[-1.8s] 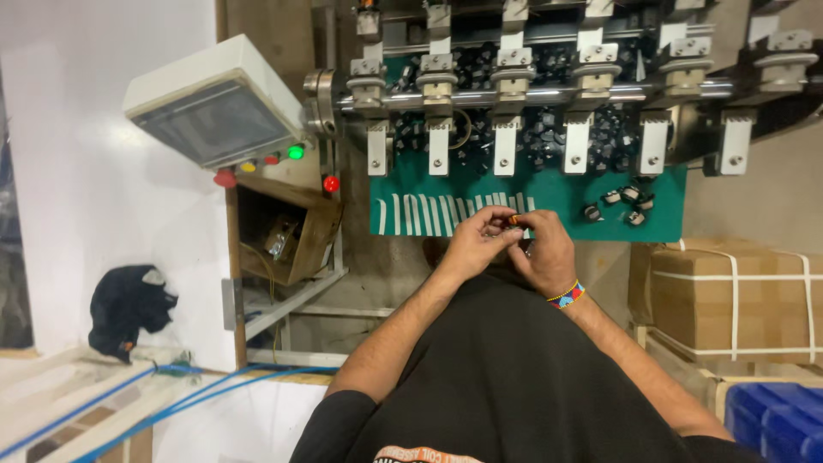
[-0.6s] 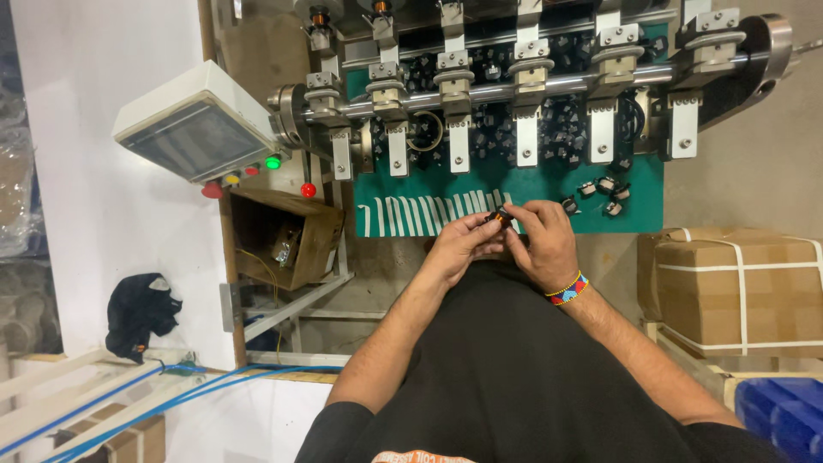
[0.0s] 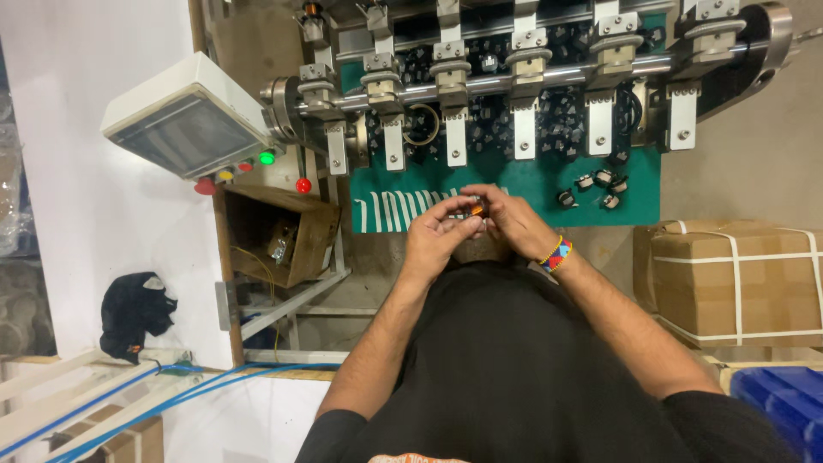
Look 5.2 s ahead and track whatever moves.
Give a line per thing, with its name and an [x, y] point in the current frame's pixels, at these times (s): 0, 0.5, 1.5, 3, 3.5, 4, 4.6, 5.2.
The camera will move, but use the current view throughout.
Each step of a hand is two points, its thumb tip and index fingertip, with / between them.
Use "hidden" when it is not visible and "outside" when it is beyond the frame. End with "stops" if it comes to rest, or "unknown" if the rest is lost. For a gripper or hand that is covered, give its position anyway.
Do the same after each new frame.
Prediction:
copper-wound black bobbin: [477, 208] [453, 213] [502, 197] [467, 202] [508, 200] [542, 221] [588, 234] hidden
white tape strip: [506, 196] [506, 196] [506, 196] [488, 231] [511, 215] [531, 222] [568, 235] hidden
left hand: [472, 223]/[472, 202] [450, 224]/[449, 203] [495, 206]/[501, 186] [464, 218]/[473, 182] [504, 209]/[510, 188] [545, 232]/[545, 196] [590, 226]/[581, 220] [562, 142]/[532, 88]
right hand: [491, 199]/[468, 188] [469, 220]/[470, 223] [528, 222]/[525, 226] [476, 203]/[481, 188] [534, 232]/[530, 233] [569, 211]/[567, 204] [598, 241]/[596, 224] [575, 219]/[586, 200]

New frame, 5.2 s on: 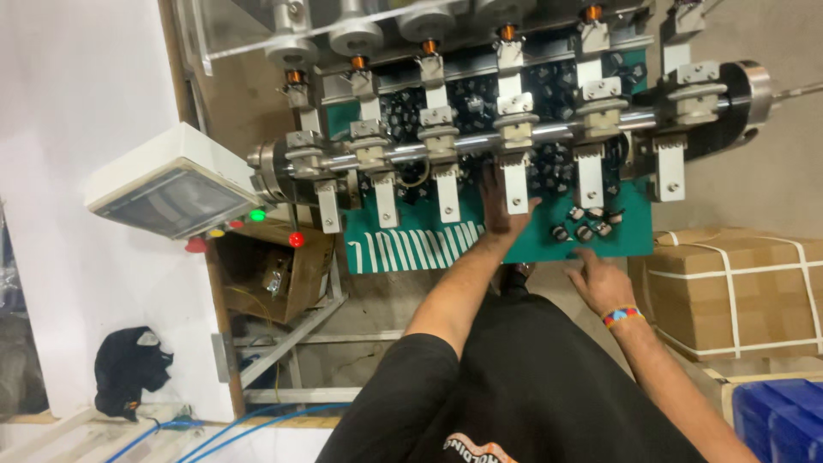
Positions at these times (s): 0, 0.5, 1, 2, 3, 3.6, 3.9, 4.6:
handful of black bobbins: hidden hidden hidden [468, 252] [561, 265] [584, 263] [571, 269] [527, 266]
empty black bobbin: hidden hidden hidden hidden hidden hidden [585, 256] [592, 218]
left hand: [545, 197]/[512, 148] [515, 190]/[516, 159] [517, 190]/[520, 158] [482, 229]/[488, 231] [582, 267]/[569, 242] [590, 269]/[594, 240] [585, 283]/[596, 250] [543, 271]/[536, 251]
right hand: [564, 270]/[574, 250] [557, 316]/[560, 314] [551, 311]/[554, 308] [505, 206]/[523, 190] [678, 208]/[656, 210] [599, 243]/[584, 240] [585, 258]/[565, 253] [602, 225]/[587, 219]

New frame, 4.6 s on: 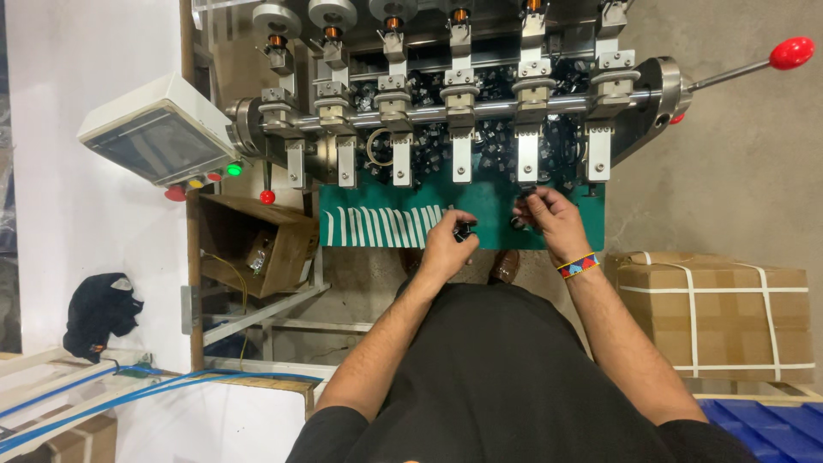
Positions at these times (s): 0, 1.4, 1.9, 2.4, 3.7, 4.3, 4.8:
handful of black bobbins: [463, 230] [392, 222] [355, 247] [350, 225] hidden hidden hidden
left hand: [476, 235]/[473, 218] [405, 227]/[406, 200] [364, 233]/[370, 220] [345, 202]/[354, 214] [294, 214]/[303, 224] [293, 220]/[285, 197] [292, 201]/[303, 192]
right hand: [531, 196]/[522, 193] [435, 215]/[425, 214] [405, 194]/[403, 193] [343, 236]/[353, 212] [309, 213]/[309, 210] [306, 210]/[306, 211] [300, 194]/[296, 197]

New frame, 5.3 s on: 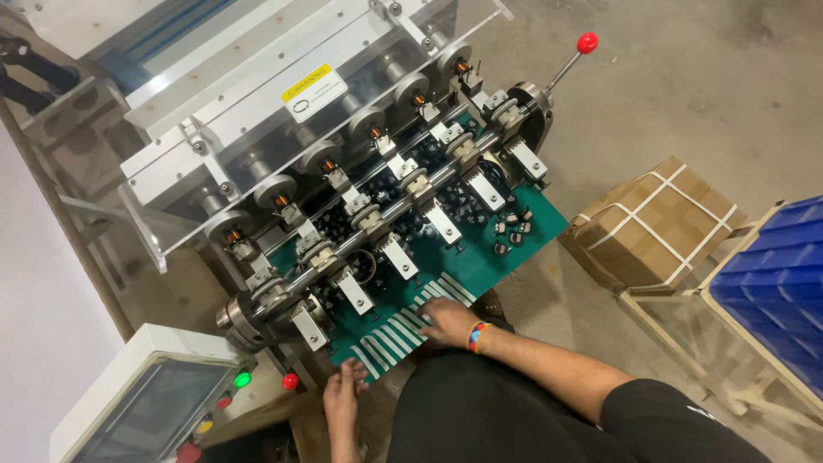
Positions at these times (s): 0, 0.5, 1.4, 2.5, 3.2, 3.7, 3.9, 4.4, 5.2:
bunch of white-taped coils: [512, 229] [512, 229] [503, 230] [510, 233] [503, 237] [502, 232] [502, 238] [499, 238] [464, 261]
left hand: [344, 359]/[355, 355] [430, 389]/[432, 406] [487, 396]/[493, 416] [495, 409]/[496, 424] [496, 411]/[495, 428] [501, 411]/[502, 423] [503, 408]/[503, 418] [501, 418]/[504, 432] [480, 437]/[482, 448]
right hand: [420, 333]/[417, 314] [522, 248]/[536, 210] [512, 246]/[486, 236] [515, 250]/[497, 234] [510, 247]/[496, 233] [513, 251]/[490, 230] [508, 258]/[485, 249] [511, 254]/[489, 247] [469, 281]/[451, 269]

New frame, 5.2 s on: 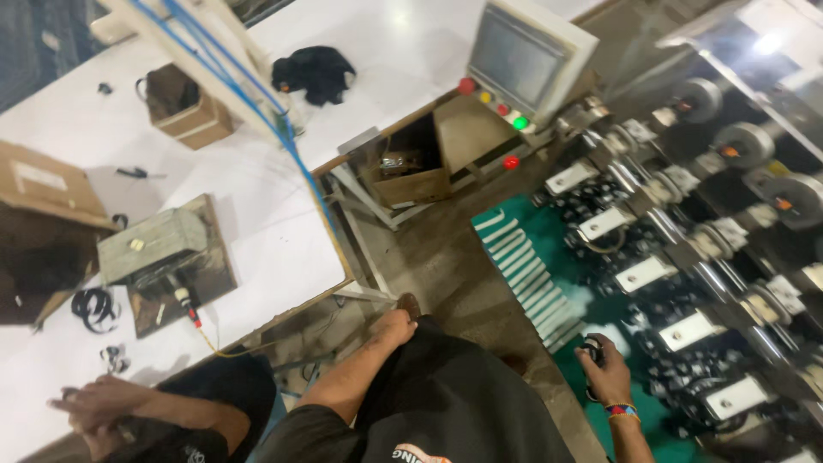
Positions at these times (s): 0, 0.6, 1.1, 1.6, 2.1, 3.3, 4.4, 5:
black cloth: [314, 73] [314, 73] [314, 73] [330, 78] hidden [418, 244] [469, 263] [436, 200]
bunch of white-taped coils: [593, 350] [329, 243] [247, 231] stops
left hand: [421, 323]/[410, 322] [384, 278]/[385, 276] [350, 232]/[353, 225] [330, 81]/[310, 50] [258, 25]/[253, 19] [390, 186]/[406, 163] [499, 265]/[508, 235] [478, 197]/[498, 175]
right hand: [574, 346]/[588, 330] [299, 247]/[296, 227] [267, 212]/[265, 189] [481, 273]/[498, 270] unknown

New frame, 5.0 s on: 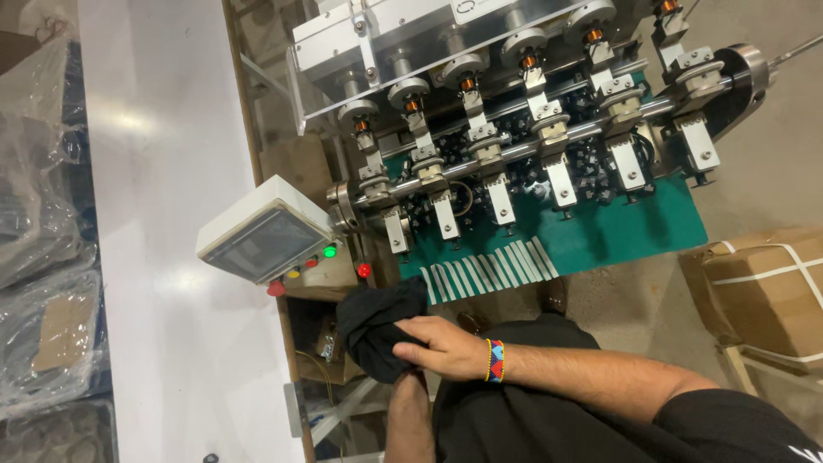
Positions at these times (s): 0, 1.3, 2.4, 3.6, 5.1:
black cloth: [382, 328] [502, 261] [609, 225] [622, 226] [218, 420]
left hand: [400, 319]/[381, 287] [500, 287]/[522, 263] [481, 345]/[476, 353] [485, 375]/[479, 379] [316, 345]/[307, 341]
right hand: [399, 349]/[400, 339] [506, 276]/[505, 244] [598, 239]/[601, 211] [609, 243]/[601, 213] [447, 213]/[447, 202]

